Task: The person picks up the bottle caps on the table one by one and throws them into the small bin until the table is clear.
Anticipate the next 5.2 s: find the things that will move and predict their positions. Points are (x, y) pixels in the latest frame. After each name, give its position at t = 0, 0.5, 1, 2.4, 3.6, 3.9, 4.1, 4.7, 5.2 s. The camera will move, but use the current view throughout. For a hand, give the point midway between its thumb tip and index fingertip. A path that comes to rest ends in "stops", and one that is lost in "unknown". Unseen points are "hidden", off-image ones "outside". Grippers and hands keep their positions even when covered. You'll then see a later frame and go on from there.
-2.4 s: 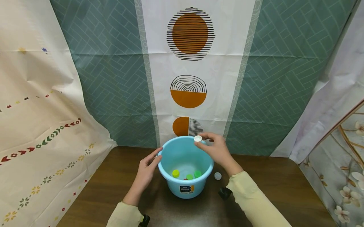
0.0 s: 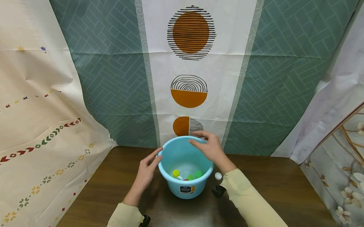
white bottle cap: (218, 176) (218, 176) (218, 176) (218, 176) (218, 175) (218, 175) (218, 175) (220, 173) (223, 170)
right hand: (190, 137) (206, 136) (217, 141) (219, 166) (215, 177) (215, 177) (216, 177) (218, 175) (221, 172)

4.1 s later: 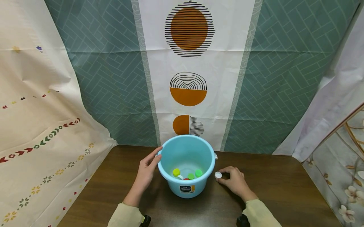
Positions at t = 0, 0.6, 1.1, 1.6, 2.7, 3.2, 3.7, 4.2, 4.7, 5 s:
white bottle cap: (218, 175) (220, 173) (223, 170) (223, 164) (219, 143) (212, 137) (202, 135) (196, 134) (193, 135) (190, 135)
right hand: (216, 176) (218, 174) (221, 171) (221, 164) (218, 143) (210, 138) (201, 136) (194, 135) (190, 136) (188, 136)

